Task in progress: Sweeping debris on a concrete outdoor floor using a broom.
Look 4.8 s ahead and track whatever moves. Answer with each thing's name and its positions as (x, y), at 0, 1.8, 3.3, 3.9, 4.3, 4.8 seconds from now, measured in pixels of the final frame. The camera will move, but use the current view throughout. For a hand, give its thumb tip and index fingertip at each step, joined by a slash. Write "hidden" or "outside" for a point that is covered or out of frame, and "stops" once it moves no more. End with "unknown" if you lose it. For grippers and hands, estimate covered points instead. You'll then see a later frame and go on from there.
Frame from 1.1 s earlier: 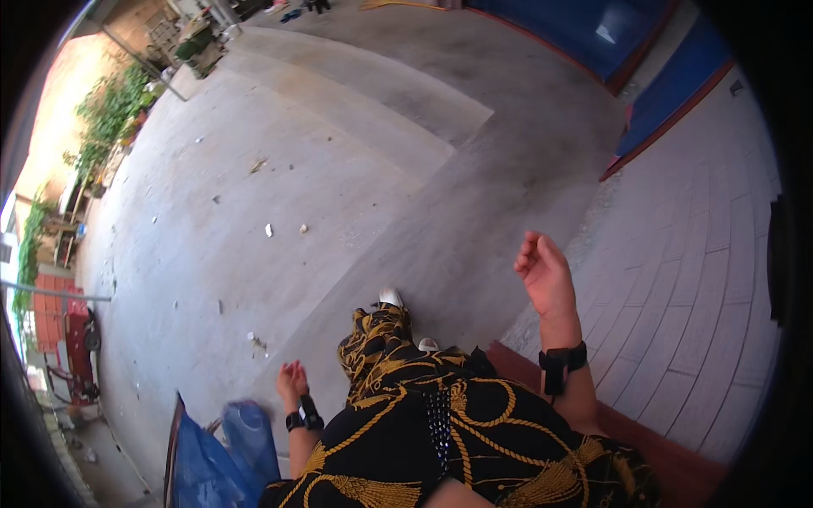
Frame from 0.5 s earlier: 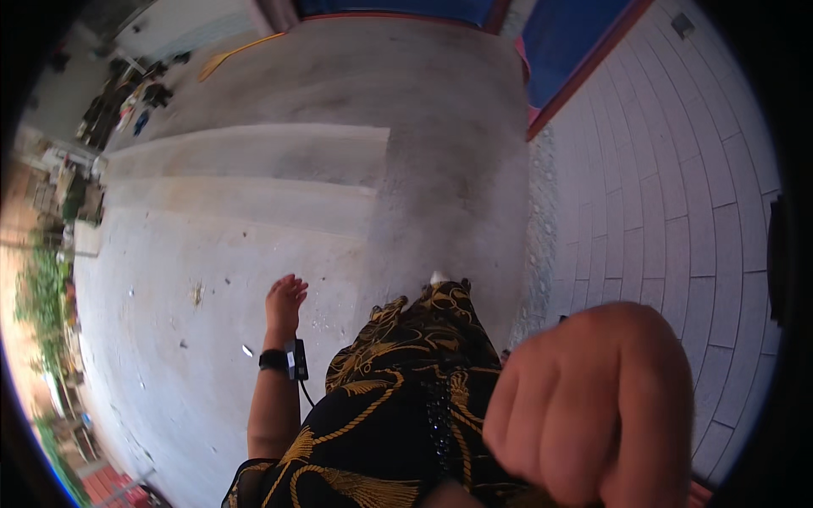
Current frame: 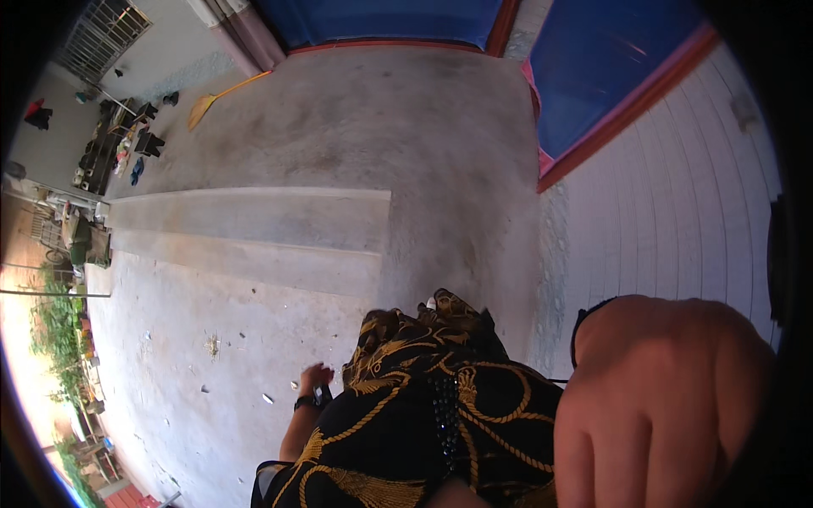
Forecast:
straw broom with orange handle: (218, 95) (218, 95) (218, 95) (216, 116) (214, 106) (184, 89)
left hand: (329, 362)/(325, 358) (212, 145)/(217, 147) (237, 79)/(240, 82) (223, 89)/(222, 92) (223, 84)/(222, 87) (222, 78)/(222, 83)

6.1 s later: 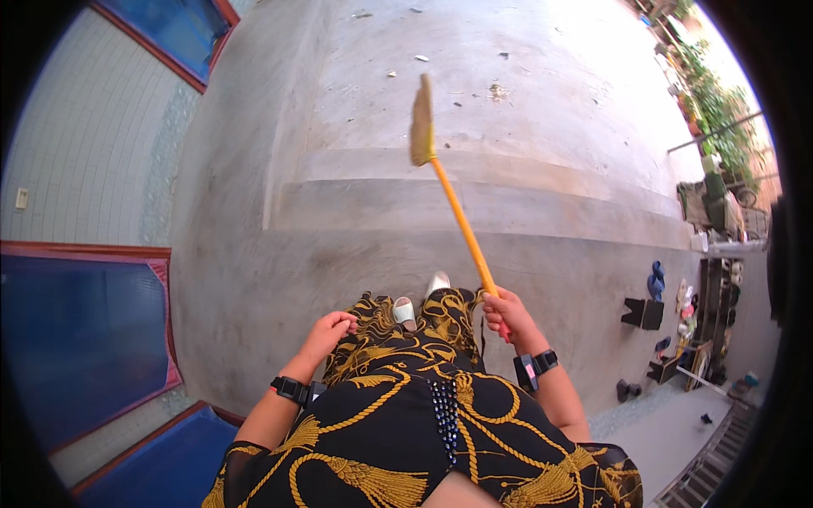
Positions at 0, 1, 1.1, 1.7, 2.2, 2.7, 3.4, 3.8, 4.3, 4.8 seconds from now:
straw broom with orange handle: (443, 178) (286, 193) (290, 198) (428, 153) (308, 147) (426, 139) (335, 125) (372, 107) (350, 124) (383, 86)
left hand: (346, 320)/(354, 319) (213, 226)/(222, 224) (204, 223)/(213, 221) (212, 207)/(220, 205) (246, 190)/(253, 189) (253, 134)/(259, 133) (267, 116)/(272, 116) (276, 87)/(280, 87) (275, 85)/(280, 85) (289, 71)/(294, 72)
right hand: (487, 292)/(489, 295) (311, 207)/(311, 209) (313, 207)/(314, 208) (396, 160)/(398, 159) (324, 142)/(324, 144) (395, 133)/(397, 133) (348, 111)/(349, 114) (361, 99)/(368, 100) (357, 116)/(361, 118) (372, 83)/(378, 85)

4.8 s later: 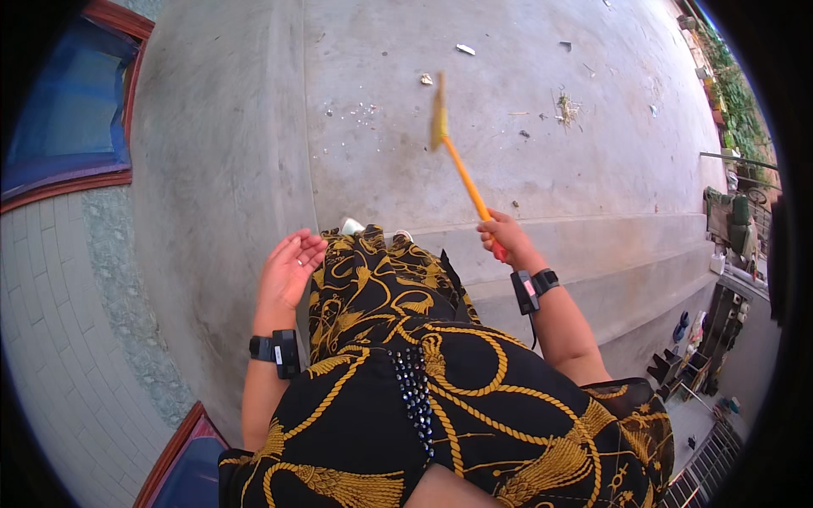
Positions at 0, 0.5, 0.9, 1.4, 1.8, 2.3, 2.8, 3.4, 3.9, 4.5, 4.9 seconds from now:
straw broom with orange handle: (452, 151) (375, 138) (421, 82) (384, 85) (405, 25) (343, 30) outside (259, 2) outside outside outside
left hand: (295, 236)/(307, 230) (288, 169)/(297, 163) (286, 188)/(295, 184) (309, 156)/(316, 154) (329, 113)/(337, 112) (299, 76)/(307, 75) (287, 11)/(295, 11) (301, 7)/(311, 8) outside outside (279, 0)/(287, 2)
right hand: (482, 223)/(482, 209) (428, 176)/(426, 170) (462, 148)/(470, 134) (438, 118)/(435, 115) (467, 81)/(465, 75) (396, 44)/(392, 45) outside outside outside outside outside

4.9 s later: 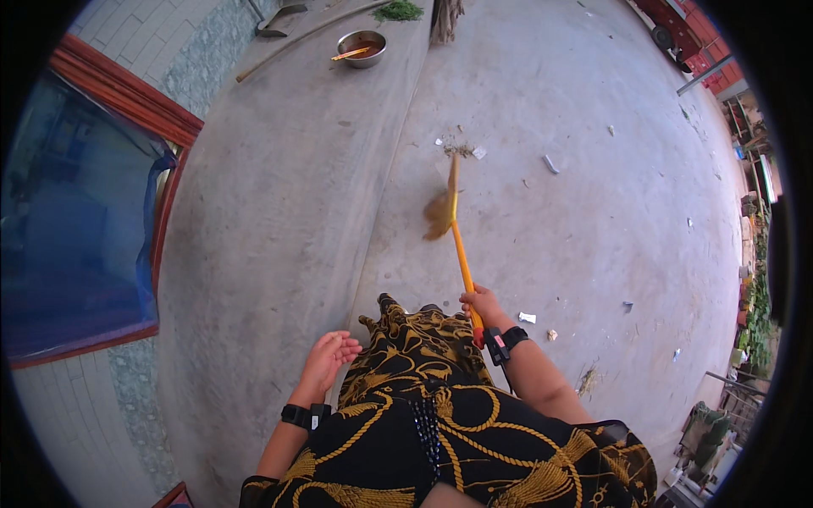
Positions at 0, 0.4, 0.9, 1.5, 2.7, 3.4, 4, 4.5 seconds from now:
straw broom with orange handle: (457, 236) (430, 227) (533, 170) (465, 152) (544, 94) (493, 80) (472, 55) (473, 34)
left hand: (338, 333)/(348, 332) (336, 309)/(346, 308) (402, 219)/(409, 222) (426, 144)/(433, 149) (431, 68)/(437, 74) (443, 63)/(447, 70) (457, 44)/(461, 50) (436, 21)/(441, 26)
right hand: (461, 298)/(463, 290) (471, 307)/(469, 291) (534, 207)/(534, 204) (512, 196)/(504, 192) (549, 120)/(550, 123) (534, 111)/(527, 116) (514, 82)/(505, 83) (519, 56)/(516, 62)

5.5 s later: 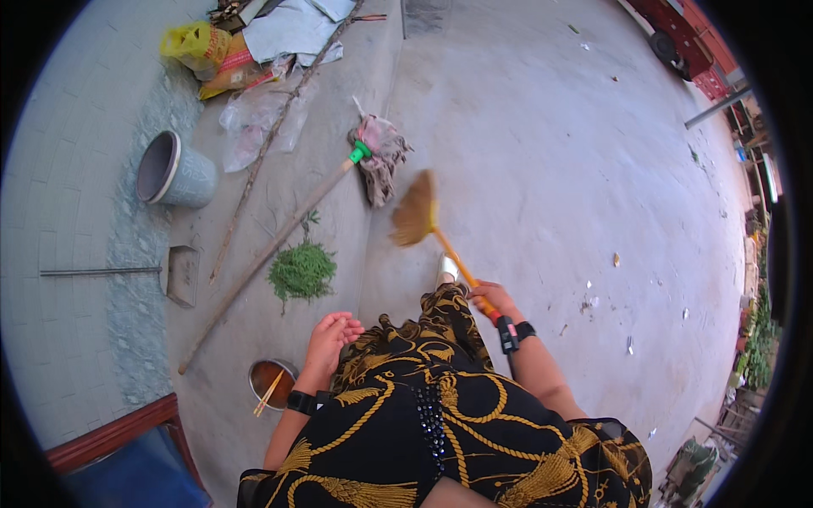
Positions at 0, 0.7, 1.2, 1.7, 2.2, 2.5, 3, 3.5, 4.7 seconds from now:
straw broom with orange handle: (440, 235) (493, 128) (478, 116) (416, 75) (468, 23) (446, 23) (526, 9) outside outside
left hand: (342, 311)/(351, 310) (363, 195)/(368, 196) (345, 135)/(351, 137) (374, 87)/(380, 91) (407, 12)/(412, 17) outside outside outside unknown
right hand: (467, 288)/(466, 282) (541, 192)/(539, 184) (491, 152)/(491, 152) (462, 100)/(459, 104) (500, 48)/(501, 55) (473, 37)/(472, 42) (517, 19)/(520, 23) outside/(488, 4) outside

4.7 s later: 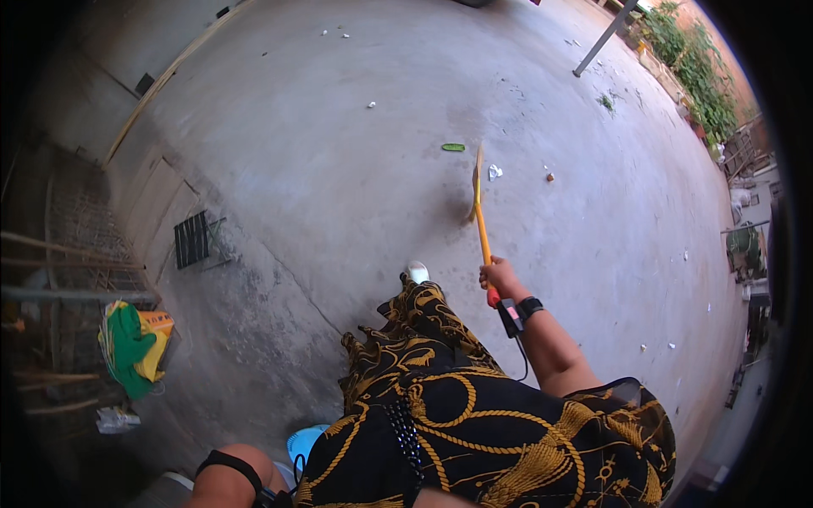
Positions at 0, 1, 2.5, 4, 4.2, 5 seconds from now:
straw broom with orange handle: (480, 220) (353, 78) (299, 17) outside outside outside
right hand: (480, 268)/(482, 259) (377, 94)/(378, 94) (298, 24)/(301, 24) outside outside/(300, 5) (351, 0)/(358, 3)

